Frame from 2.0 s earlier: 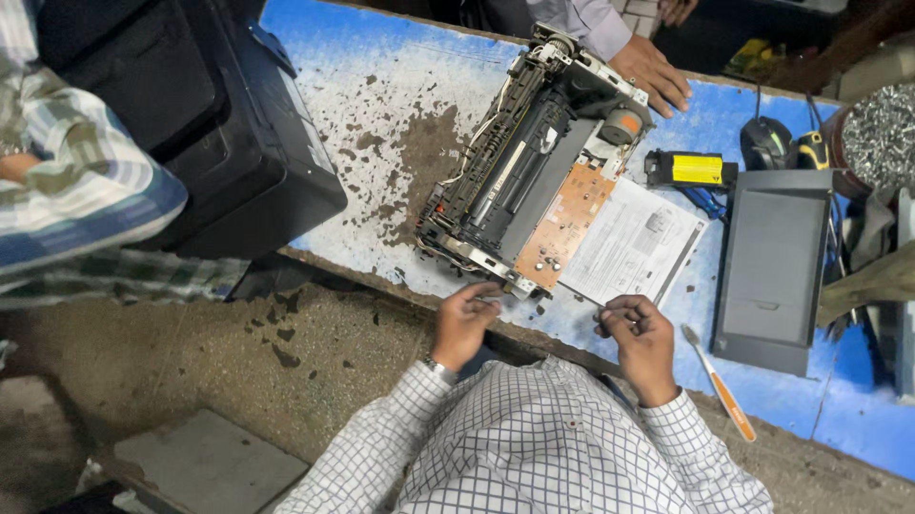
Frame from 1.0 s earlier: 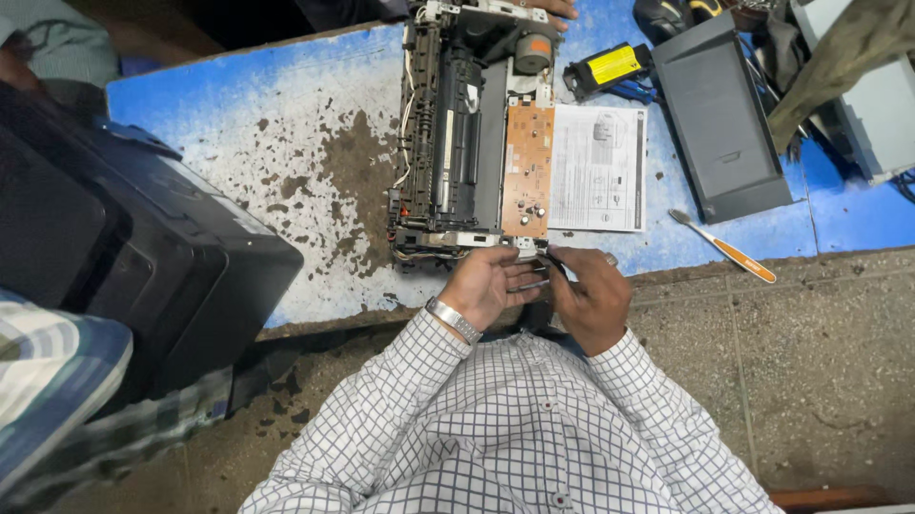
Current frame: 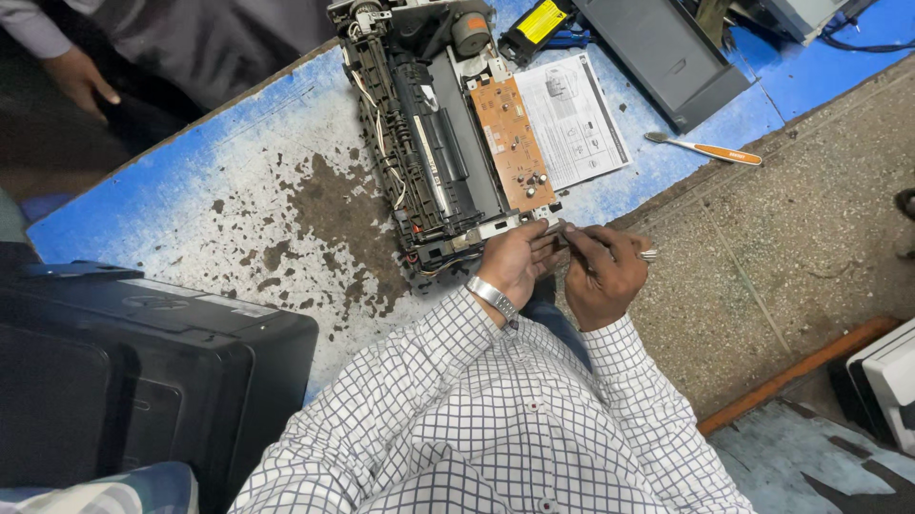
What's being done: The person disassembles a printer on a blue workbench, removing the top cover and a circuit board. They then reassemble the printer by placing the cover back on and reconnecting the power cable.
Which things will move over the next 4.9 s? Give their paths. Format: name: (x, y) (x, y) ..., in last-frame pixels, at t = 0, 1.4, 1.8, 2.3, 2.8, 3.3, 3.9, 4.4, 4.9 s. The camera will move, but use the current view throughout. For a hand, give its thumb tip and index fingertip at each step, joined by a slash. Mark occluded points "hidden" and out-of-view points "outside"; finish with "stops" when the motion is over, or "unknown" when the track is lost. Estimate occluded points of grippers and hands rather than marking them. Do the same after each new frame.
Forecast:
right hand: (573, 242)/(566, 228) (568, 247)/(555, 234) (568, 245)/(556, 231) (574, 246)/(560, 232) (579, 246)/(566, 229) (567, 250)/(560, 237) (571, 238)/(565, 228) (580, 232)/(586, 214) (567, 240)/(561, 225)

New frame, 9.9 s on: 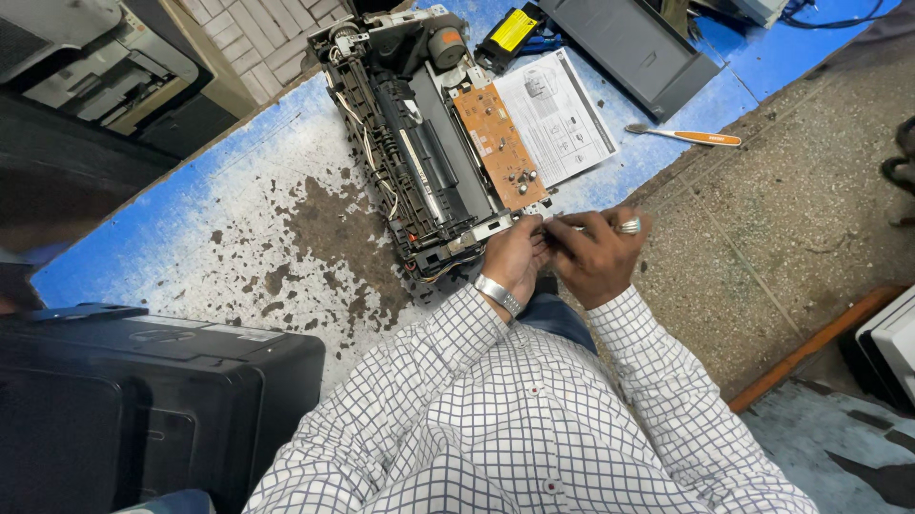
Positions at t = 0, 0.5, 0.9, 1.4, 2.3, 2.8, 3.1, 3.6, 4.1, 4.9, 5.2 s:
open printer chassis with orange circuit boards: (429, 141) (429, 141) (432, 140) (443, 145) (464, 150) (458, 78) (442, 67) (446, 66) (437, 63) stops
small black plastic part: hidden (591, 205) (622, 173) (600, 130) stops
left hand: (535, 216)/(546, 222) (528, 217)/(546, 222) (543, 222)/(553, 225) (534, 269)/(529, 263) (406, 210)/(366, 217) (384, 98)/(353, 113) (373, 84)/(340, 107) (369, 82)/(342, 109) (366, 83)/(338, 113) (363, 73)/(336, 103) (363, 69)/(338, 101)
right hand: (555, 235)/(553, 224) (597, 210)/(588, 207) (626, 177)/(631, 168) (576, 188)/(571, 170) (572, 165)/(579, 133) (569, 27)/(531, 28) (551, 22)/(522, 33) outside/(492, 1) (515, 15)/(480, 48) (540, 5)/(507, 23) (538, 2)/(509, 22)

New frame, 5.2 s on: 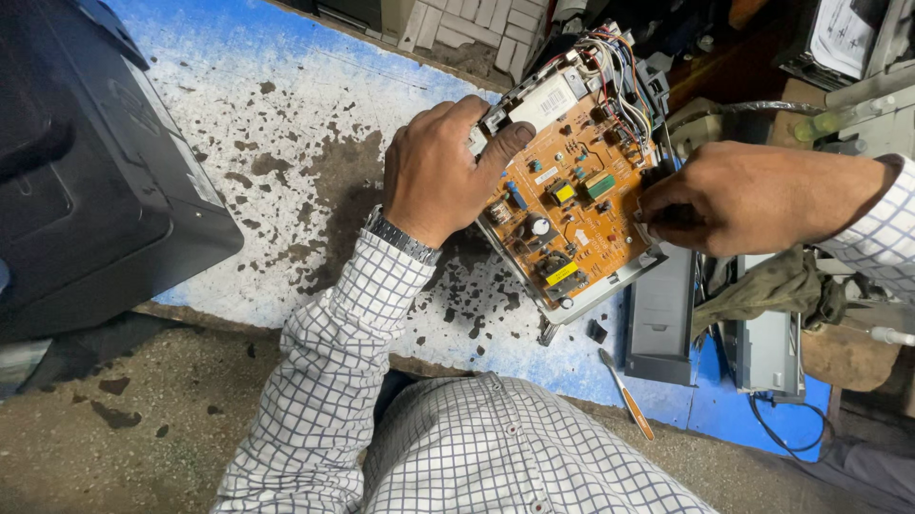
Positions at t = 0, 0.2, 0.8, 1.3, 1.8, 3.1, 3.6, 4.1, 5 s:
open printer chassis with orange circuit boards: (572, 178) (570, 177) (573, 179) (574, 178) (500, 221) (480, 257) stops
printed paper sheet: hidden hidden hidden hidden (613, 290) (552, 338) stops
black power cable: hidden hidden hidden hidden hidden hidden (551, 182) (594, 162) (759, 84)
left hand: (530, 132)/(485, 118) (530, 132)/(487, 115) (531, 133)/(486, 113) (531, 131)/(490, 119) (400, 215)/(388, 188) unknown
right hand: (676, 239)/(643, 220) (678, 238)/(643, 217) (664, 243)/(639, 218) (666, 237)/(626, 210) (579, 340)/(580, 315) (716, 151)/(727, 141) (624, 140)/(632, 134) (658, 160)/(663, 160) (804, 128)/(848, 107)

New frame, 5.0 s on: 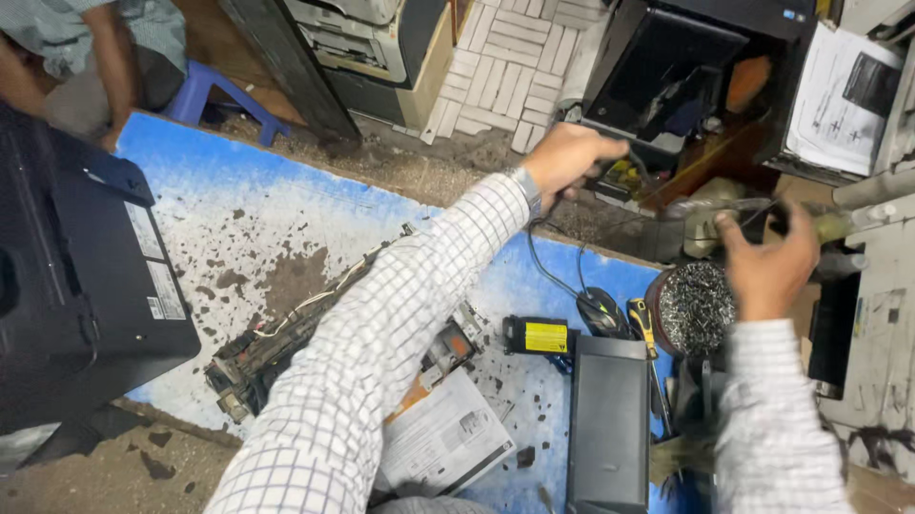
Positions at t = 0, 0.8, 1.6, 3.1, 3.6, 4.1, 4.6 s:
open printer chassis with orange circuit boards: (343, 343) (343, 343) (343, 343) (369, 312) (371, 305) (365, 309) (374, 313)
black power cable: (650, 178) (563, 127) (266, 227) (329, 211) (337, 220) (312, 217) (322, 215)
left hand: (628, 152)/(604, 175) outside (67, 369)/(90, 380) (293, 304)/(294, 299) (303, 312)/(296, 295) (252, 324)/(281, 321) (248, 323)/(273, 306)
right hand: (725, 222)/(776, 202) (506, 258)/(509, 245) (348, 13)/(368, 4) (239, 475)/(261, 423) (244, 482)/(262, 418) (232, 473)/(250, 416) (244, 473)/(258, 417)

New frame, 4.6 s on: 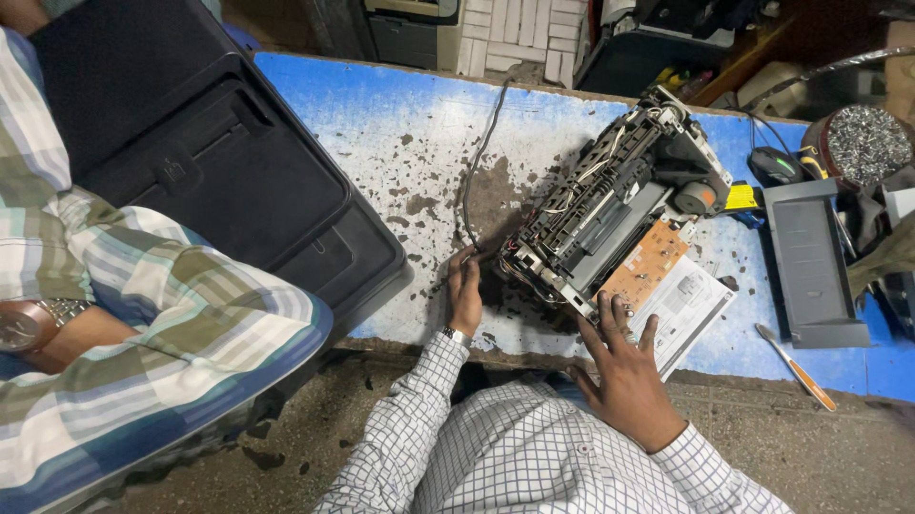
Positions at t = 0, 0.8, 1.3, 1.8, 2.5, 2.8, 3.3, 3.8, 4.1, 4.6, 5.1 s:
open printer chassis with orange circuit boards: (615, 214) (612, 210) (608, 214) (608, 218) (584, 217) (588, 221) (585, 219) (597, 223) (597, 225) (610, 229) (619, 230)
printed paper sheet: (683, 311) (683, 311) (683, 311) (709, 312) (756, 299) (721, 308) (690, 313) (669, 318) stops
left hand: (470, 263)/(473, 248) (473, 262)/(473, 246) (486, 278)/(480, 268) (576, 322)/(550, 310) (572, 317)/(551, 307) (580, 318)/(564, 310) (572, 321)/(559, 312) (568, 319)/(555, 307) (558, 325)/(543, 311) (562, 332)/(550, 310) (562, 340)/(545, 322)
right hand: (571, 371)/(581, 313) (576, 370)/(588, 315) (588, 379)/(590, 318) (616, 365)/(607, 316) (698, 378)/(680, 341) (728, 344)/(721, 325) (737, 291)/(735, 282) (727, 235)/(763, 207) (719, 232)/(750, 206) stops

